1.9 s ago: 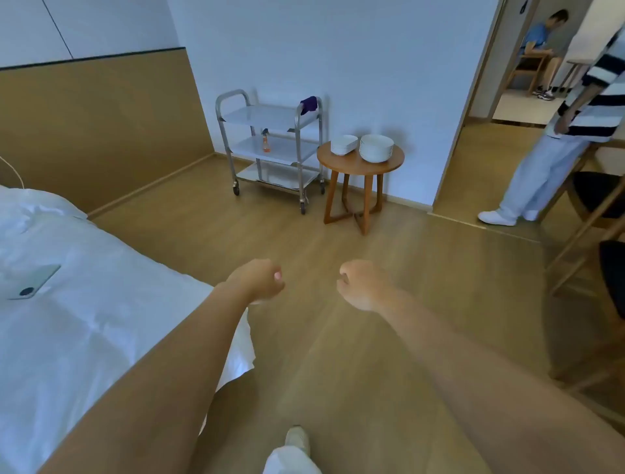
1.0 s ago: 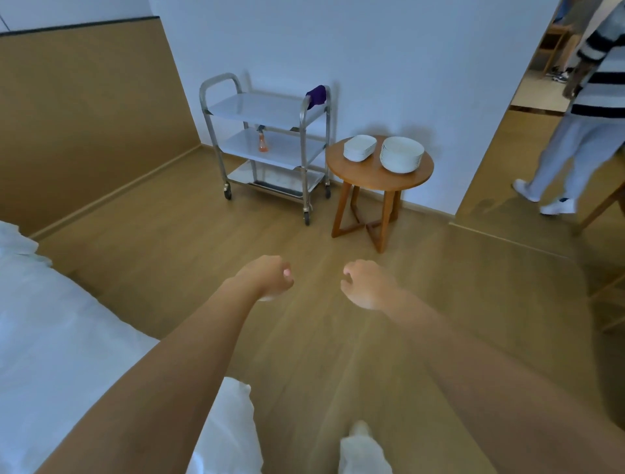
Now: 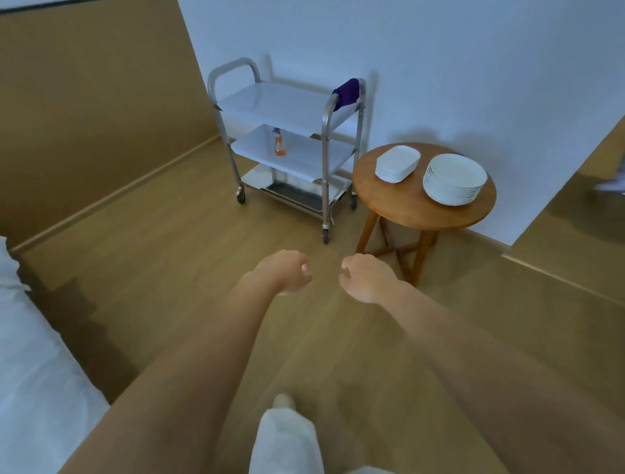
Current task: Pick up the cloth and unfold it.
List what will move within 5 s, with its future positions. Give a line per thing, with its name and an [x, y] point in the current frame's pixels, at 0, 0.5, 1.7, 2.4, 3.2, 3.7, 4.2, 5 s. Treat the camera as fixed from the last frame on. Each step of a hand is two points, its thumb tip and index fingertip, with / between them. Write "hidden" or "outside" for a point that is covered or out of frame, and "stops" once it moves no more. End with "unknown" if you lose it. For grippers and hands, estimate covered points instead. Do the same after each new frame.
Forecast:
purple cloth: [346, 93] [346, 93] [346, 93] [346, 93] [347, 91] [345, 79] [357, 82] [413, 115]
left hand: [306, 271]/[303, 272] [283, 196]/[280, 202] [308, 116]/[309, 120] [326, 89]/[327, 91] [340, 100]/[348, 85] [351, 68]/[354, 69] [367, 71]/[368, 68] [417, 102]/[420, 101]
right hand: [340, 270]/[343, 266] [304, 198]/[309, 200] [321, 120]/[322, 123] [340, 91]/[339, 98] [346, 88]/[354, 90] [350, 65]/[349, 69] [366, 71]/[366, 79] [414, 109]/[421, 112]

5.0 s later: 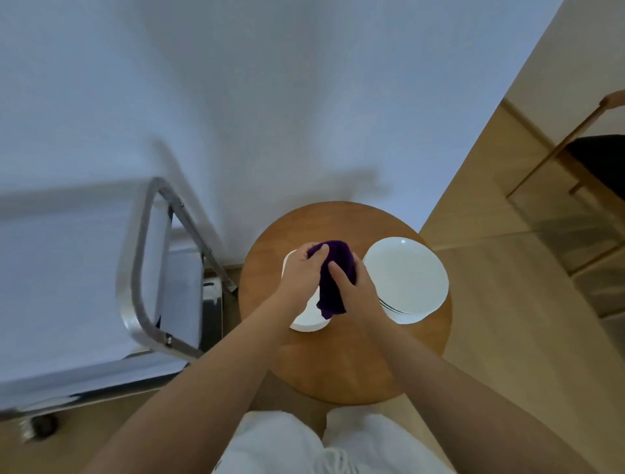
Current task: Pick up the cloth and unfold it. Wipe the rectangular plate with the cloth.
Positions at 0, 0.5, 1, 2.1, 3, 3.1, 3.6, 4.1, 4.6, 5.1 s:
purple cloth: [334, 274] [341, 271] [320, 255] [326, 276] [334, 266] [343, 269] [329, 280] [323, 285] [328, 271] [337, 226]
white rectangular plate: [309, 298] [309, 298] [309, 298] [309, 298] [309, 298] [309, 298] [309, 298] [305, 280] [304, 268] [339, 270]
left hand: [325, 244]/[333, 243] [326, 241]/[332, 241] [339, 257]/[328, 235] [322, 266]/[328, 271] [322, 258]/[326, 259] [333, 269]/[338, 266] [285, 295]/[271, 290] [281, 291]/[283, 299] [280, 268]/[286, 268] [296, 258]/[317, 265]
right hand: [329, 261]/[336, 250] [359, 263]/[351, 263] [349, 229]/[329, 243] [308, 283]/[322, 250] [322, 252]/[348, 241] [329, 253]/[354, 245] [316, 283]/[333, 262] [311, 291]/[327, 269] [313, 274]/[331, 253] [321, 223]/[342, 210]

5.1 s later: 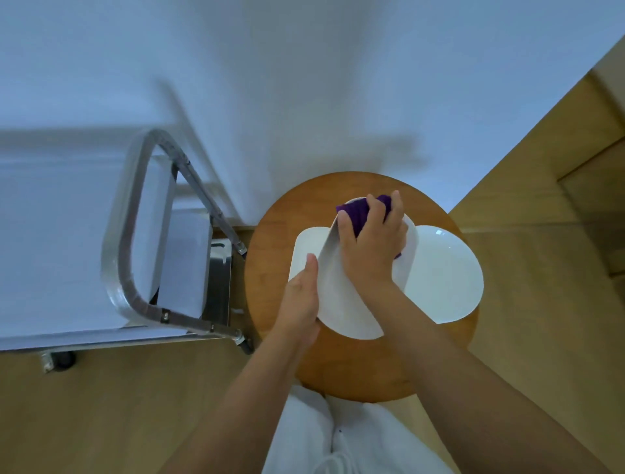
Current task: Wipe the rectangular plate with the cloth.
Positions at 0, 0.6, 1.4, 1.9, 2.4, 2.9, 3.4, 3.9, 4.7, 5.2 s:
purple cloth: [362, 215] [319, 277] [343, 209] [303, 280] [358, 230] [284, 254] [300, 278] [384, 245] [297, 175] [338, 181]
white rectangular plate: [359, 274] [345, 247] [338, 292] [331, 251] [321, 291] [320, 255] [301, 257] [325, 215] [303, 275] [286, 313]
left hand: [309, 251]/[333, 260] [281, 232]/[304, 244] [274, 238]/[299, 260] [258, 225]/[283, 241] [259, 222]/[273, 252] [240, 205]/[275, 230] [259, 191]/[272, 214] [252, 218]/[265, 218] [299, 237]/[301, 221] [303, 258]/[297, 232]
right hand: [344, 210]/[371, 195] [309, 292]/[317, 264] [331, 209]/[344, 193] [293, 298]/[297, 266] [343, 246]/[353, 218] [265, 259]/[277, 228] [295, 303]/[295, 250] [365, 197]/[360, 165] [269, 192]/[294, 142] [325, 176]/[338, 149]

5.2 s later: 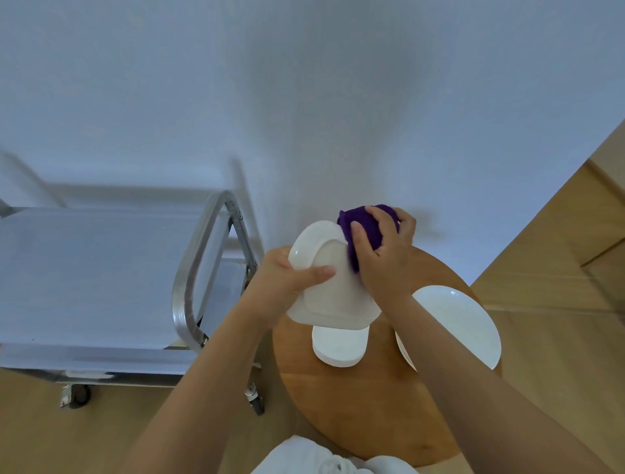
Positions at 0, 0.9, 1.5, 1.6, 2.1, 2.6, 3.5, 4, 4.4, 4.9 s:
purple cloth: [365, 228] [389, 245] [365, 239] [359, 240] [346, 238] [350, 223] [317, 277] [326, 241] [347, 245] [330, 270]
white rectangular plate: [337, 276] [353, 219] [325, 243] [317, 239] [327, 277] [318, 255] [321, 246] [353, 283] [316, 253] [339, 259]
left hand: [339, 271]/[336, 254] [368, 240]/[360, 227] [307, 206]/[325, 221] [301, 202]/[321, 217] [317, 235]/[347, 252] [286, 219]/[320, 237] [306, 209]/[322, 238] [311, 233]/[336, 243] [272, 216]/[296, 223] [301, 226]/[329, 246]
right hand: [356, 223]/[366, 207] [376, 225]/[382, 223] [353, 242]/[374, 224] [343, 257]/[367, 238] [331, 256]/[340, 232] [342, 224]/[356, 206] [311, 299]/[325, 267] [321, 257]/[322, 233] [339, 267]/[348, 239] [322, 289]/[328, 261]

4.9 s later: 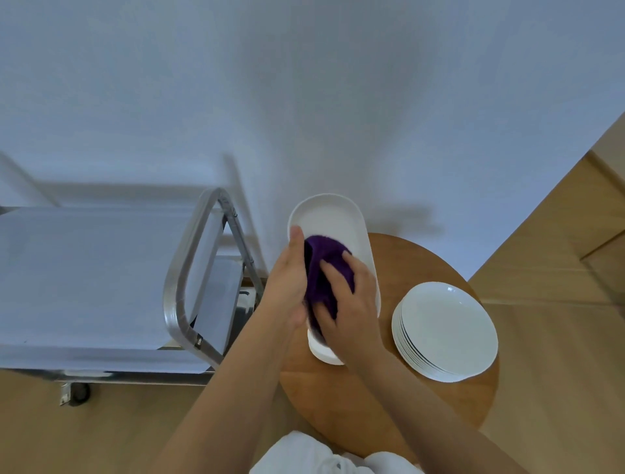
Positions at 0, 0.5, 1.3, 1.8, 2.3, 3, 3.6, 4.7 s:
purple cloth: [325, 271] [344, 294] [378, 276] [353, 302] [359, 307] [360, 322] [373, 310] [326, 277]
white rectangular plate: [334, 259] [311, 307] [315, 284] [312, 251] [318, 259] [317, 256] [317, 256] hidden
white rectangular plate: [324, 349] [324, 349] [324, 349] [324, 349] [324, 349] [333, 263] [335, 255] [341, 234]
left hand: [295, 225]/[324, 245] [271, 280]/[292, 298] [273, 279]/[274, 286] [301, 276]/[296, 277] [306, 285]/[304, 302] [318, 303]/[311, 314] [312, 289]/[317, 289] [298, 239]/[318, 245]
right hand: [317, 290]/[323, 261] [338, 298]/[348, 278] [361, 280]/[379, 257] [337, 306]/[357, 287] [345, 312]/[364, 293] [345, 326]/[364, 308] [357, 313]/[383, 296] [316, 292]/[314, 270]

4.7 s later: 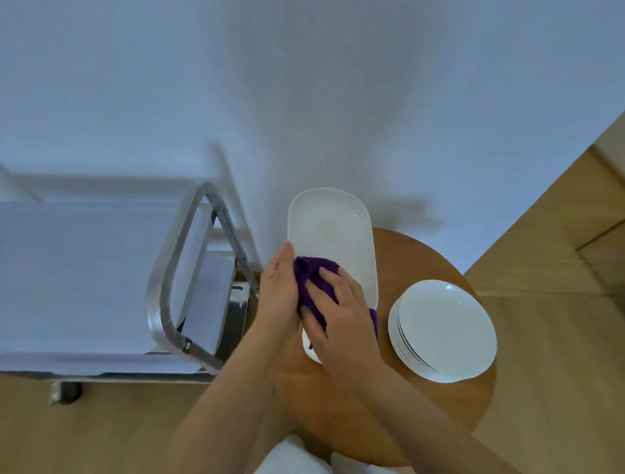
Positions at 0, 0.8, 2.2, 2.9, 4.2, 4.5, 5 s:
purple cloth: [318, 284] [356, 227] [390, 331] [330, 210] [414, 225] [410, 218] [361, 251]
white rectangular plate: [332, 252] [323, 313] [299, 292] [315, 322] [365, 267] [356, 285] [343, 219]
left hand: [288, 243]/[310, 248] [300, 249]/[327, 262] [272, 275]/[277, 254] [326, 287]/[325, 256] [301, 170]/[362, 212] [343, 219]/[356, 241] [336, 197]/[353, 209]
right hand: [307, 301]/[305, 276] [349, 240]/[354, 219] [374, 272]/[362, 284] [320, 225]/[328, 192] [394, 217]/[403, 207] [392, 197]/[395, 199] [361, 246]/[361, 231]

